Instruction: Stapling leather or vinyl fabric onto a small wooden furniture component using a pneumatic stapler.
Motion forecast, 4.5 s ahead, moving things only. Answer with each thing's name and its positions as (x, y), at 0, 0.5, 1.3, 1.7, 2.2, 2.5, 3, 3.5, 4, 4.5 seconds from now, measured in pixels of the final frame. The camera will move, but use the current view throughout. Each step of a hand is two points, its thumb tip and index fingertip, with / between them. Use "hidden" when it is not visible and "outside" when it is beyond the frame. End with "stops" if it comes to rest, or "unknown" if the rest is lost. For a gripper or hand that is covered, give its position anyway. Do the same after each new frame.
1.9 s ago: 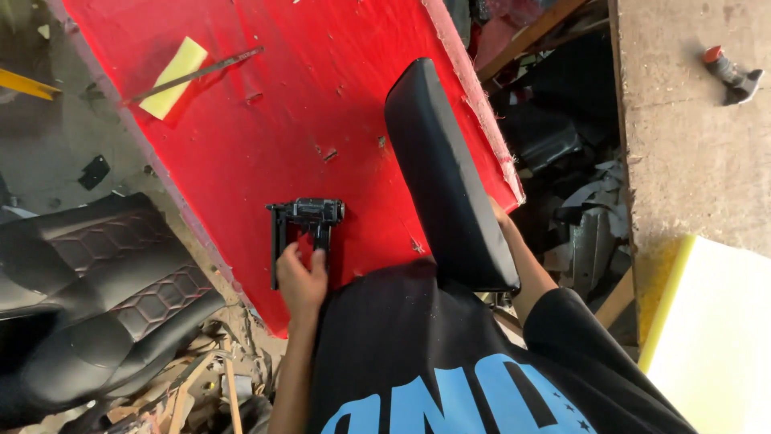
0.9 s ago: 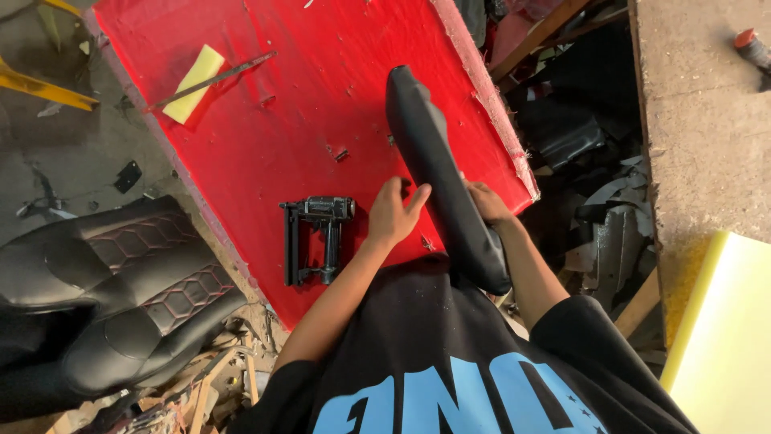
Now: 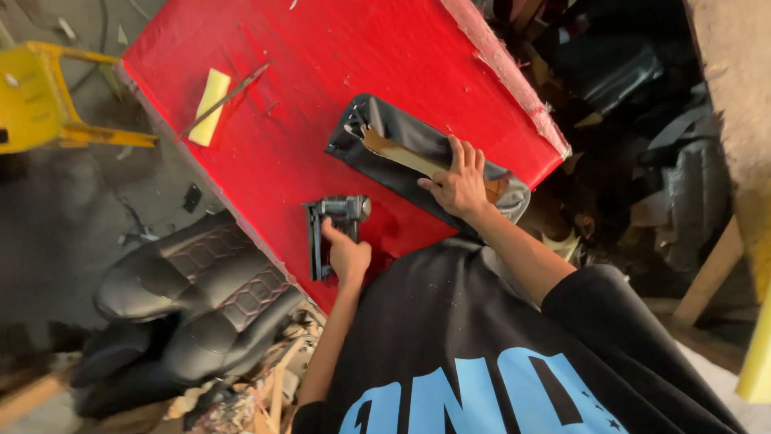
black vinyl-covered wooden panel: (422, 163) (427, 166) (424, 168) (424, 164) (444, 189) (476, 186) (476, 180) (467, 158) (457, 179) (457, 211)
black pneumatic stapler: (335, 231) (384, 230) (414, 231) (448, 249) (346, 254) (348, 247) (338, 239) (338, 239) (338, 239) (349, 255)
left hand: (361, 249)/(326, 222) (394, 258)/(386, 256) (422, 260)/(417, 255) (457, 271)/(447, 259) (367, 265)/(336, 251) (375, 227)/(350, 211) (422, 114)/(409, 91) (438, 125)/(424, 88) (389, 159)/(357, 141) (370, 272)/(335, 251)
right hand: (418, 182)/(435, 179) (420, 181)/(435, 180) (419, 183)/(436, 181) (421, 181)/(437, 182) (460, 183)/(468, 185) (492, 174)/(496, 182) (431, 126)/(436, 147) (449, 112)/(455, 130) (428, 134)/(436, 125) (394, 188)/(404, 189)

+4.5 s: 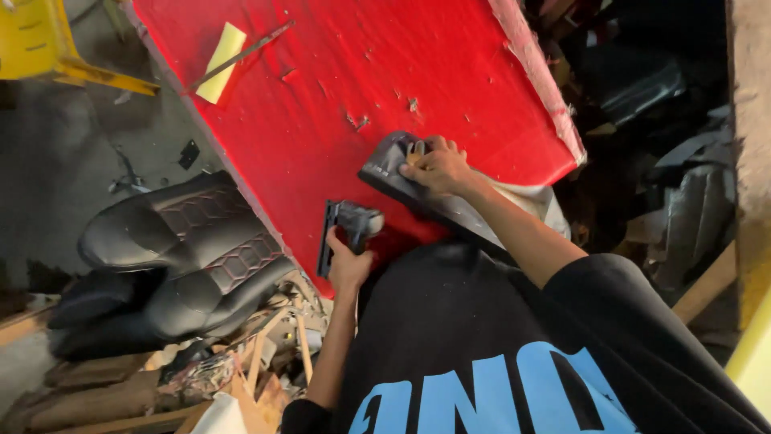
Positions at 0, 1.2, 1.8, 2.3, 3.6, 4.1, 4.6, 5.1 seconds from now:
black vinyl-covered wooden panel: (464, 203) (465, 211) (448, 196) (448, 176) (425, 143) (443, 134) (443, 133) (414, 151)
black pneumatic stapler: (348, 233) (410, 261) (342, 244) (351, 243) (348, 238) (348, 238) (348, 238) (354, 243)
left hand: (368, 253)/(335, 228) (418, 290)/(412, 277) (356, 261)/(331, 247) (382, 253)/(348, 236) (448, 240)/(447, 201) (481, 240)/(510, 195) (487, 241)/(508, 197) (380, 253)/(349, 221)
right hand: (403, 172)/(413, 173) (390, 207)/(408, 199) (459, 209)/(473, 193) (492, 210)/(500, 225) (482, 187)/(485, 195) (498, 192)/(495, 195) (491, 193)/(491, 208) (463, 209)/(458, 211)

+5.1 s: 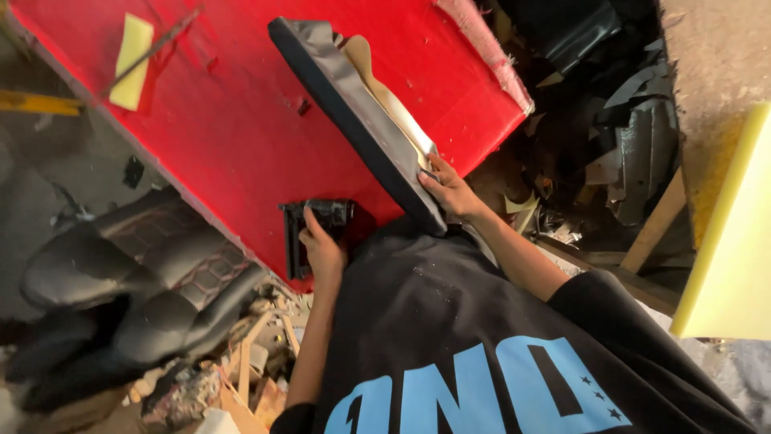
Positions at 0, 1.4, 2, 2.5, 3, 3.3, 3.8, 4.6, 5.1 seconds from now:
black vinyl-covered wooden panel: (359, 123) (328, 149) (329, 149) (337, 157) (372, 112) (363, 116) (410, 186) (417, 178) (408, 176)
black pneumatic stapler: (313, 229) (382, 262) (375, 273) (279, 218) stops
left hand: (343, 235)/(303, 208) (393, 281)/(383, 267) (388, 306)/(369, 274) (320, 219)/(285, 208) (348, 190)/(320, 164) (370, 224)/(342, 199) (324, 209)/(328, 201) (341, 146)/(336, 125) (371, 176)/(351, 134)
right hand: (418, 176)/(415, 179) (376, 207)/(391, 203) (378, 205)/(396, 198) (404, 180)/(416, 154) (401, 234)/(406, 223) (395, 182)/(373, 152) (373, 209)/(367, 177) (369, 140)/(383, 159) (368, 141)/(383, 158)

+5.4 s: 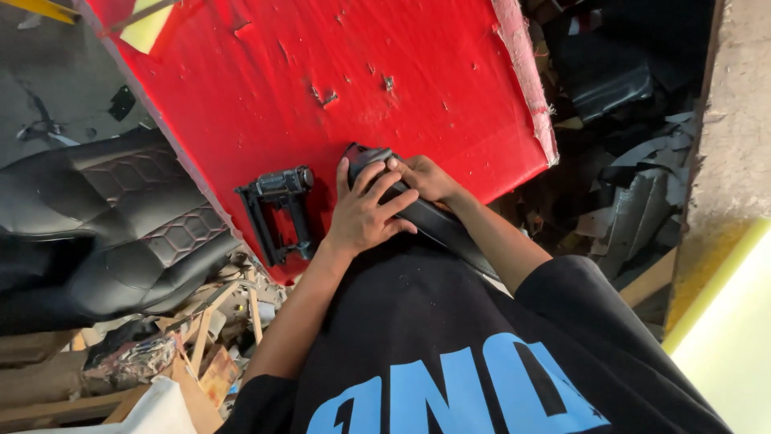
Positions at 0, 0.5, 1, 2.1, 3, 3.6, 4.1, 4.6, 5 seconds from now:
black vinyl-covered wooden panel: (429, 217) (432, 219) (414, 217) (447, 214) (429, 202) (440, 204) (441, 201) (439, 188) (440, 196)
black pneumatic stapler: (277, 210) (277, 210) (276, 202) hidden hidden (326, 248) (323, 235) (322, 236) (332, 238)
left hand: (420, 231)/(419, 193) (423, 233)/(420, 188) (312, 231)/(271, 219) unknown
right hand: (391, 162)/(399, 188) (404, 176)/(409, 197) (394, 193)/(400, 196) (413, 188)/(407, 185) (387, 187)/(399, 179) (382, 199)/(405, 184) (381, 193)/(396, 186) (412, 160)/(422, 175) (388, 181)/(408, 187)

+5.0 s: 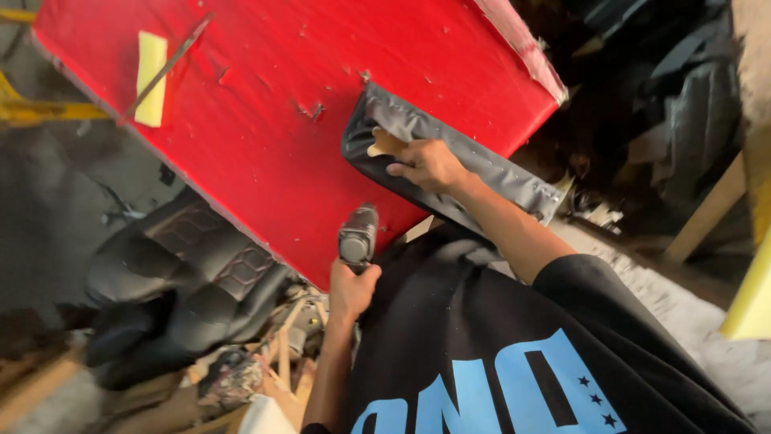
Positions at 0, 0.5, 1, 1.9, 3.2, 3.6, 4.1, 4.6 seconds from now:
black vinyl-covered wooden panel: (446, 169) (450, 172) (450, 178) (453, 200) stops
black pneumatic stapler: (357, 239) (385, 216) (410, 235) hidden hidden hidden hidden hidden
left hand: (375, 264)/(371, 268) (395, 256)/(389, 260) (418, 264)/(409, 244) unknown
right hand: (390, 170)/(411, 170) (385, 176)/(404, 176) (386, 177)/(404, 177) (431, 195)/(432, 159) (375, 166)/(373, 153) (382, 155)/(387, 156) (380, 165)/(389, 162) (381, 165)/(386, 161)

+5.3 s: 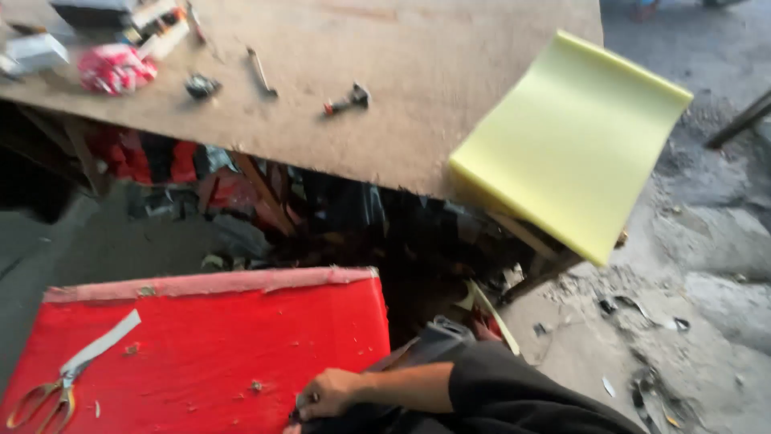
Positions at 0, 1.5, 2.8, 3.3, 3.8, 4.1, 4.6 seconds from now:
black vinyl-covered wooden panel: (392, 371) (370, 356) (387, 359) (383, 356) (376, 362) (360, 372) (308, 375)
right hand: (306, 401)/(307, 398) (299, 404)/(316, 398) (314, 424)/(333, 407) (320, 401)/(331, 398) (446, 315)/(446, 293) (440, 351)/(442, 315) (384, 373)/(404, 369)

